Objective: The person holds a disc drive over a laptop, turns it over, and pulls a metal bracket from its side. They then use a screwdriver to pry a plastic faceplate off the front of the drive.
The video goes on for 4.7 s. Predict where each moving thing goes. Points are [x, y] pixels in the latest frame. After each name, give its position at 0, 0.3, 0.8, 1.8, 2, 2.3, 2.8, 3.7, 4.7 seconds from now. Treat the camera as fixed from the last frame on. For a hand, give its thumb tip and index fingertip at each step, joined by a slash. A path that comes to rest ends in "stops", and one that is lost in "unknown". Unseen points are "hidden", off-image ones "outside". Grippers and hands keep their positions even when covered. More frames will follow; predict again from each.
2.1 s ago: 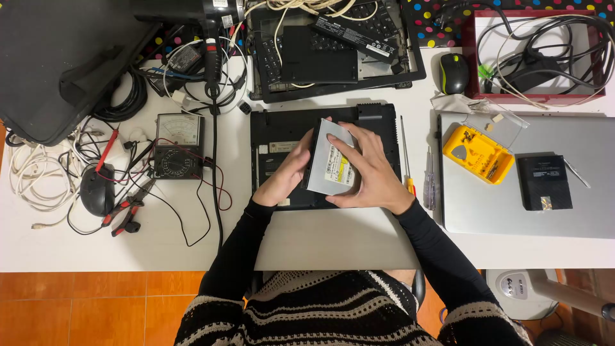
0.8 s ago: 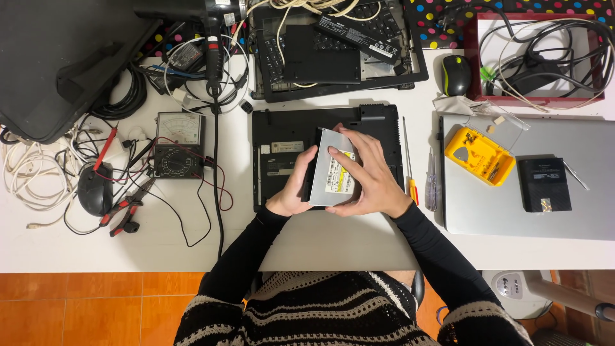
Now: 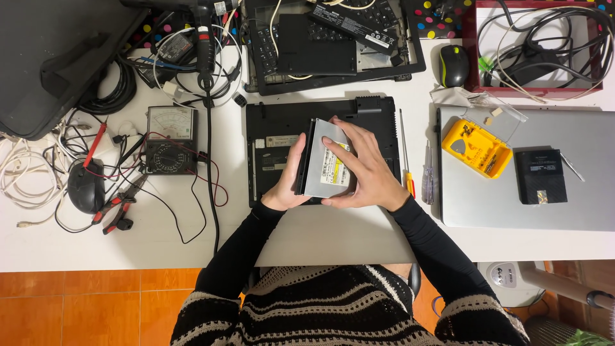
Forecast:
left hand: [298, 137]/[337, 137] [299, 139]/[338, 137] [301, 139]/[338, 139] [303, 140]/[340, 137] [303, 140]/[341, 139] [304, 142]/[341, 141] [308, 139]/[343, 136] [303, 143]/[338, 139] [307, 146]/[337, 140]

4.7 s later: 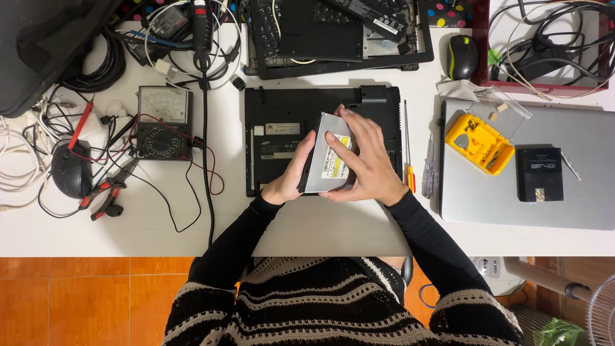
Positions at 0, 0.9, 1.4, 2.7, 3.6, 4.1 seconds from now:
silver laptop disc drive with yellow label: [329, 154] [329, 156] [327, 152] [334, 141] [339, 142] [340, 146]
left hand: [309, 133]/[341, 127] [310, 134]/[347, 131] [307, 128]/[342, 119] [321, 141]/[326, 131] [324, 148]/[324, 138] [322, 152]/[326, 141]
right hand: [321, 192]/[325, 135] [320, 193]/[324, 139] [320, 190]/[323, 135] [377, 132]/[402, 92] [380, 137]/[378, 133] [382, 136]/[377, 138]

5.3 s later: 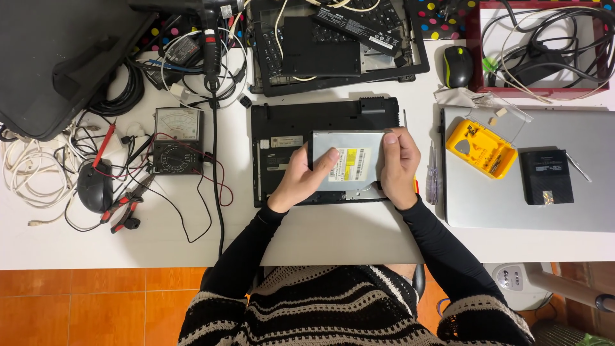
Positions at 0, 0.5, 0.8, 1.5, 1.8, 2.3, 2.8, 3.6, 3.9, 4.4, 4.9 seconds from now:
silver laptop disc drive with yellow label: [347, 161] [323, 139] [323, 140] [337, 145] [326, 143] [322, 144] [331, 149] [333, 154] [335, 157] [340, 147] [335, 155]
left hand: [334, 156]/[337, 150] [305, 135]/[316, 136] [307, 135]/[317, 134] [314, 138]/[326, 127] [309, 134]/[305, 102] [308, 139]/[293, 105] [312, 143]/[296, 103] [329, 167]/[324, 154] [331, 166]/[329, 156] [338, 165]/[341, 155] [327, 161]/[333, 163]
right hand: [391, 137]/[382, 143] [364, 140]/[363, 150] [365, 142]/[362, 151] [364, 157]/[366, 139] [359, 160]/[365, 149] [358, 159]/[367, 150] [361, 153]/[370, 154] [354, 160]/[368, 149] [357, 158]/[370, 151] [356, 161]/[364, 155] [344, 176]/[359, 162]

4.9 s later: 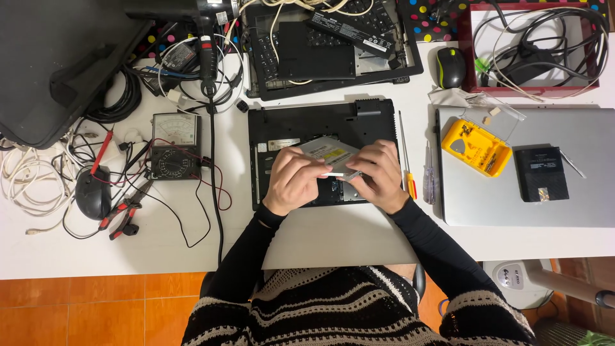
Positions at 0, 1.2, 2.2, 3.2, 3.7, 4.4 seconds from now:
silver laptop disc drive with yellow label: [329, 157] [327, 145] [343, 135] [311, 152] [315, 152] [316, 151]
left hand: [321, 163]/[326, 165] [328, 171]/[330, 173] [349, 184]/[309, 134] [312, 184]/[298, 117] [277, 162]/[300, 124] [263, 170]/[306, 118]
right hand: [337, 177]/[352, 163] [351, 160]/[359, 163] [364, 157]/[371, 162] [311, 202]/[335, 131] [316, 204]/[322, 139] [308, 201]/[322, 139]

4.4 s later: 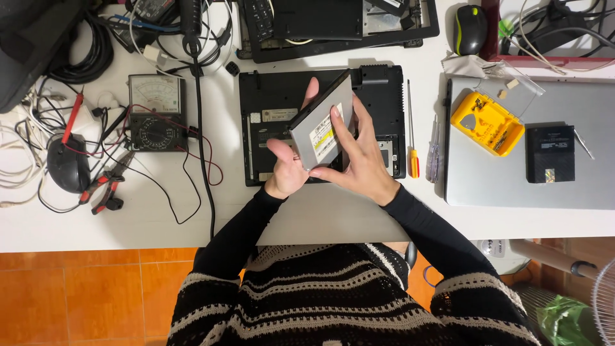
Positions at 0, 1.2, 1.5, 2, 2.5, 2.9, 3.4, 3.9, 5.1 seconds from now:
silver laptop disc drive with yellow label: [324, 123] [341, 138] [346, 140] [344, 130] [349, 135] [347, 151] [337, 136] [324, 127] [317, 113]
left hand: [265, 143]/[313, 83] [337, 135]/[341, 129] [341, 145]/[346, 140] [345, 152]/[349, 139] [317, 154]/[338, 146] [327, 150]/[334, 142] [320, 144]/[324, 126] [308, 119]/[310, 118] [302, 101]/[301, 106]
right hand: [311, 177]/[331, 109] [365, 126]/[363, 121] [384, 117]/[368, 131] [391, 117]/[377, 126] [398, 122]/[382, 140] [383, 128]/[376, 144] [365, 134]/[351, 142] [349, 137]/[339, 136] [394, 149]/[395, 116]

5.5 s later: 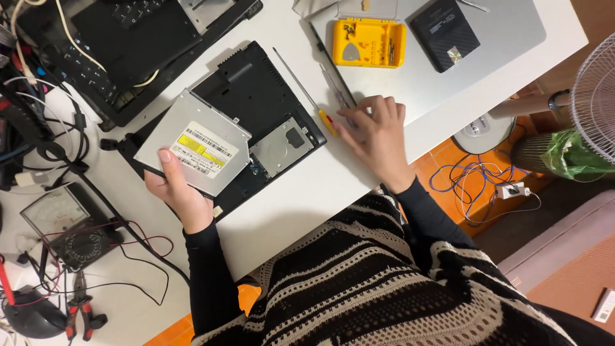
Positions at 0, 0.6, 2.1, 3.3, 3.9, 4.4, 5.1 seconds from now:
silver laptop disc drive with yellow label: [195, 144] [204, 142] [207, 143] [204, 146] [205, 147] [200, 146] [208, 142]
long screwdriver with yellow and red handle: [307, 93] [336, 55] hidden [408, 21] [407, 21] [371, 27] [304, 39]
left hand: [164, 152]/[173, 138] [175, 151]/[181, 135] [183, 147]/[191, 145] [180, 149]/[186, 147] [181, 150]/[187, 147] [177, 148]/[160, 140] [193, 137]/[178, 128]
right hand: [336, 126]/[343, 113] [355, 58]/[366, 53] unknown

